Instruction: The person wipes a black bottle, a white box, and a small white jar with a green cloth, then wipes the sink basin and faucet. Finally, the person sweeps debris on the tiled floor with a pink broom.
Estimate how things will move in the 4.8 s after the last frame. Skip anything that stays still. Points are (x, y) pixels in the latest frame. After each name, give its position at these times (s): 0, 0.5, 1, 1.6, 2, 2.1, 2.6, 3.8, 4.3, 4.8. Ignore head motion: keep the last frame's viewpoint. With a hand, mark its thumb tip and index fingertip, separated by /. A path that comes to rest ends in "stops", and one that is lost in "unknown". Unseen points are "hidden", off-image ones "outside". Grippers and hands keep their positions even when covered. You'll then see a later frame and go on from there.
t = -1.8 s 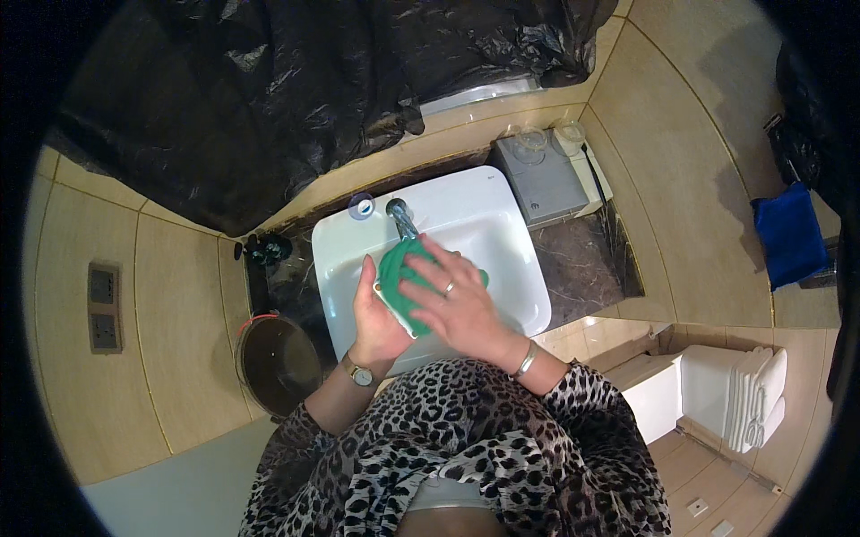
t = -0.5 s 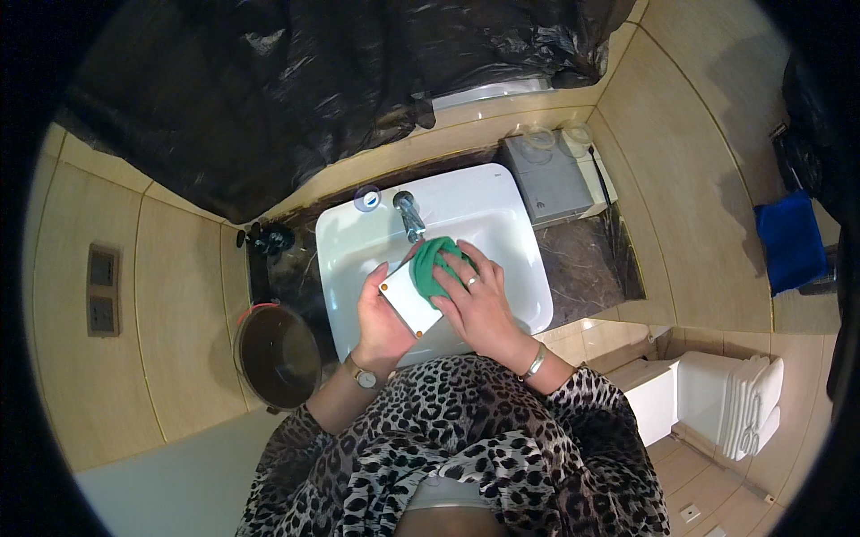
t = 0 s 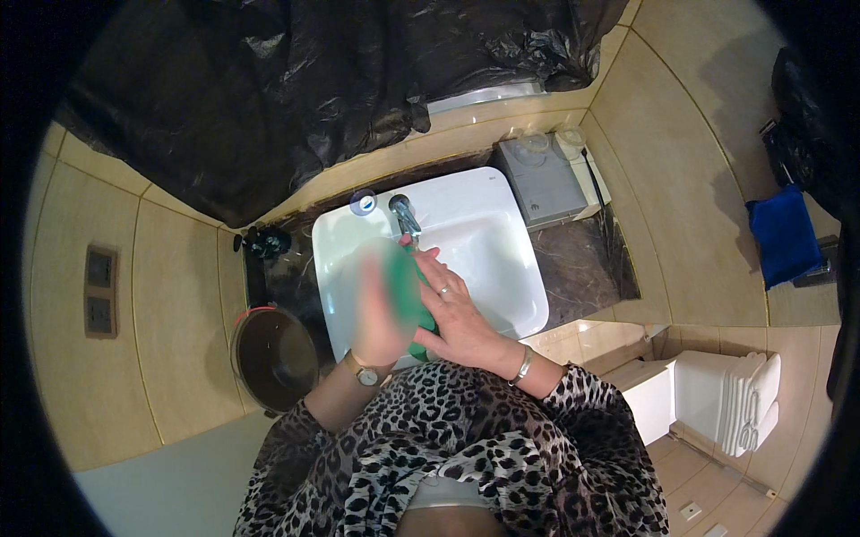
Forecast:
green cloth: (408, 295) (463, 306) (444, 263) (451, 286) (436, 250) (460, 240) (430, 306) (447, 308) (436, 315) (439, 320)
white square coaster box with blue logo: (423, 291) (435, 286) (421, 282) (405, 278) (421, 285) (432, 285) (415, 264) (552, 209) (556, 191) (556, 188)
left hand: (380, 268)/(408, 239) (401, 276)/(426, 256) (395, 283)/(411, 256) (359, 242)/(416, 229) (382, 248)/(433, 238) (393, 254)/(437, 241) (372, 241)/(419, 226) (447, 282)/(453, 272) (433, 289)/(436, 280) (437, 294)/(439, 286)
right hand: (413, 329)/(409, 268) (455, 272)/(448, 265) (429, 308)/(433, 258) (460, 311)/(452, 300) (434, 280)/(431, 250) (457, 259)/(460, 235) (431, 323)/(424, 306) (551, 218)/(547, 222) (557, 194)/(564, 199) (542, 207)/(572, 188)

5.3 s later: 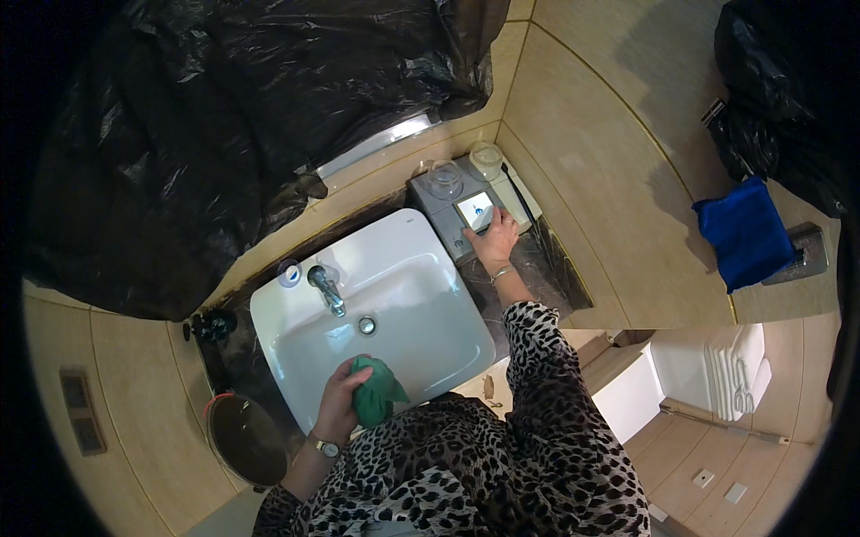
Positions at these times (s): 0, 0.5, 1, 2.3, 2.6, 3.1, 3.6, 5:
green cloth: (376, 391) (368, 370) (326, 392) (292, 412) (338, 411) (392, 415) (438, 382) (426, 382)
clear plastic cup: (289, 274) (289, 274) (289, 274) (290, 387) (338, 386) (393, 386) (384, 367) (396, 379)
small white jar with blue label: (293, 274) (293, 274) (293, 274) (293, 388) (343, 384) (382, 384) (374, 371) (381, 412)
left hand: (368, 369)/(371, 357) (353, 356)/(354, 341) (305, 376)/(310, 369) (271, 378)/(288, 368) (316, 373)/(335, 364) (371, 370)/(396, 363) (361, 363)/(380, 353) (391, 405)/(392, 360)
right hand: (466, 233)/(496, 207) (384, 352)/(376, 314) (316, 373)/(317, 355) (290, 409)/(275, 378) (342, 401)/(338, 374) (389, 411)/(390, 364) (437, 389)/(434, 359) (444, 397)/(423, 384)

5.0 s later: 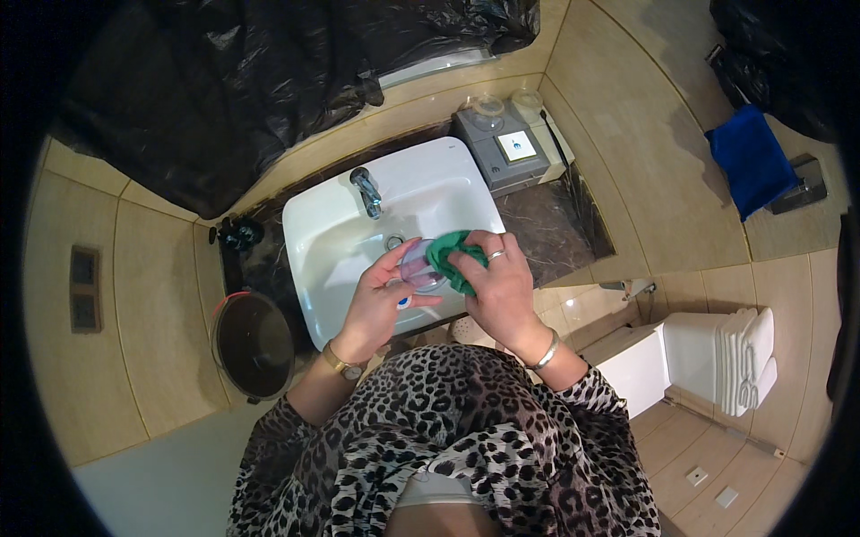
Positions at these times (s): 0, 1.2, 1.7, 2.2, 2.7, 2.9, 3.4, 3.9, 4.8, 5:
green cloth: (456, 260) (452, 271) (429, 274) (466, 244) (454, 267) (441, 283) (450, 268) (445, 282) (473, 289) (466, 282)
clear plastic cup: (423, 266) (429, 279) (432, 247) (444, 269) (437, 242) (433, 245) (439, 256) (436, 260) (443, 279) (443, 277)
small white jar with blue label: (402, 301) (403, 306) (404, 301) (409, 300) (421, 294) (409, 291) (416, 302) (412, 305) (416, 311) (406, 301)
left hand: (415, 286)/(423, 242) (405, 263)/(431, 275) (396, 259)/(417, 264) (409, 268)/(431, 273) (411, 246)/(437, 236) (399, 239)/(432, 227) (409, 254)/(445, 253) (406, 254)/(442, 250) (415, 257)/(451, 267) (404, 249)/(432, 267)
right hand: (470, 281)/(452, 260) (457, 260)/(457, 234) (454, 293)/(438, 262) (463, 265)/(467, 236) (446, 281)/(455, 251) (446, 296)/(446, 268) (460, 290)/(453, 259) (457, 300)/(450, 270) (457, 274)/(449, 259) (459, 272)/(451, 260)

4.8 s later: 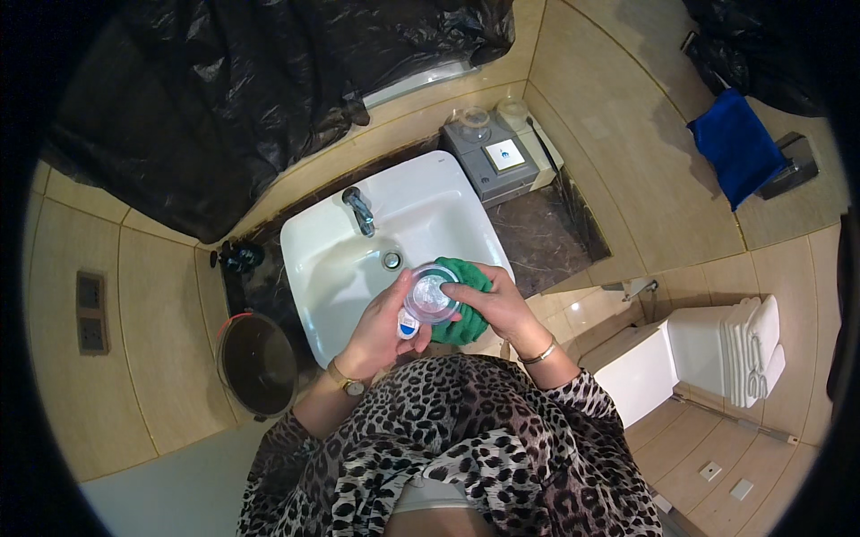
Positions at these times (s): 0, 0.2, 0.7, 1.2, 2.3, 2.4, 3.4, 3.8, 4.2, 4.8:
small white jar with blue label: (407, 325) (398, 316) (409, 295) (427, 304) (421, 281) (422, 284) (428, 292) stops
left hand: (405, 273)/(441, 280) (395, 266)/(423, 282) (422, 310)/(430, 261) (433, 312)/(456, 264) (419, 298)/(415, 276) (416, 299)/(414, 278) (423, 297)/(426, 269) (424, 296)/(425, 266) (423, 302)/(422, 269) (416, 293)/(431, 270)
right hand: (447, 288)/(439, 273) (449, 285)/(441, 274) (453, 280)/(451, 268) (447, 292)/(442, 282) (447, 289)/(439, 285) (447, 288)/(439, 283) (474, 266)/(453, 267) (467, 277)/(448, 275) (465, 282)/(456, 268) (438, 323)/(444, 270)

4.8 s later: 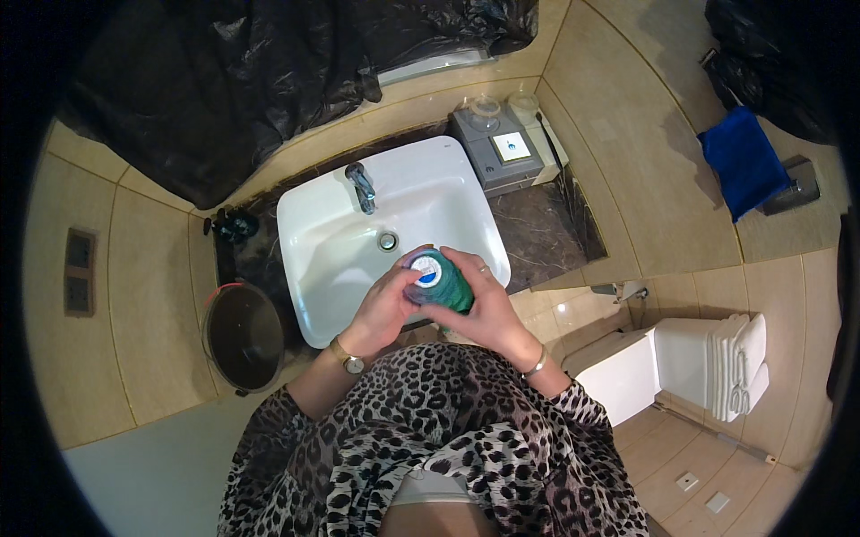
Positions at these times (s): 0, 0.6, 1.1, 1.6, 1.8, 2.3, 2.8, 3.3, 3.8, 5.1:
green cloth: (450, 286) (437, 294) (430, 273) (436, 288) (428, 290) (409, 291) stops
clear plastic cup: (430, 277) (445, 280) (445, 281) (482, 212) (512, 159) (511, 150) stops
small white jar with blue label: (426, 273) (451, 281) (448, 283) (485, 214) (514, 161) (512, 151) stops
left hand: (416, 272)/(431, 250) (421, 260)/(439, 248) (406, 245)/(431, 240) (399, 242)/(439, 252) (391, 248)/(427, 255) (369, 257)/(399, 262) (370, 252)/(400, 258) (369, 255)/(399, 260) (369, 255)/(397, 262) (374, 256)/(405, 260)
right hand: (436, 303)/(446, 251) (444, 305)/(454, 248) (443, 307)/(453, 246) (480, 233)/(498, 187) (504, 176)/(523, 145) (504, 165)/(521, 135) (508, 161)/(521, 145) (511, 163)/(517, 147) (504, 163)/(524, 146) (500, 157)/(525, 140)

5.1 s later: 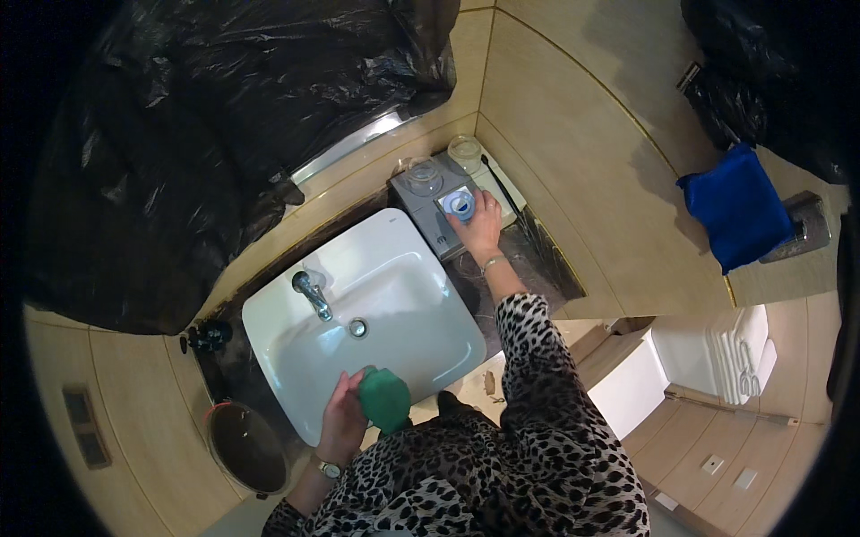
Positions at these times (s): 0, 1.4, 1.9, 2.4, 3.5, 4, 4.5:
green cloth: (384, 399) (324, 253) (358, 244) (363, 326) (353, 328) (339, 343) (345, 345)
left hand: (341, 374)/(373, 369) (318, 404)/(316, 387) (286, 399)/(290, 386) (289, 397)/(293, 384) (324, 317)/(337, 320) (332, 326)/(346, 330) (341, 334)/(352, 333)
right hand: (449, 218)/(472, 192) (342, 266)/(321, 255) (364, 261)/(352, 239) (372, 347)/(360, 325) (360, 333)/(360, 320) (336, 340)/(341, 340) (349, 326)/(355, 331)

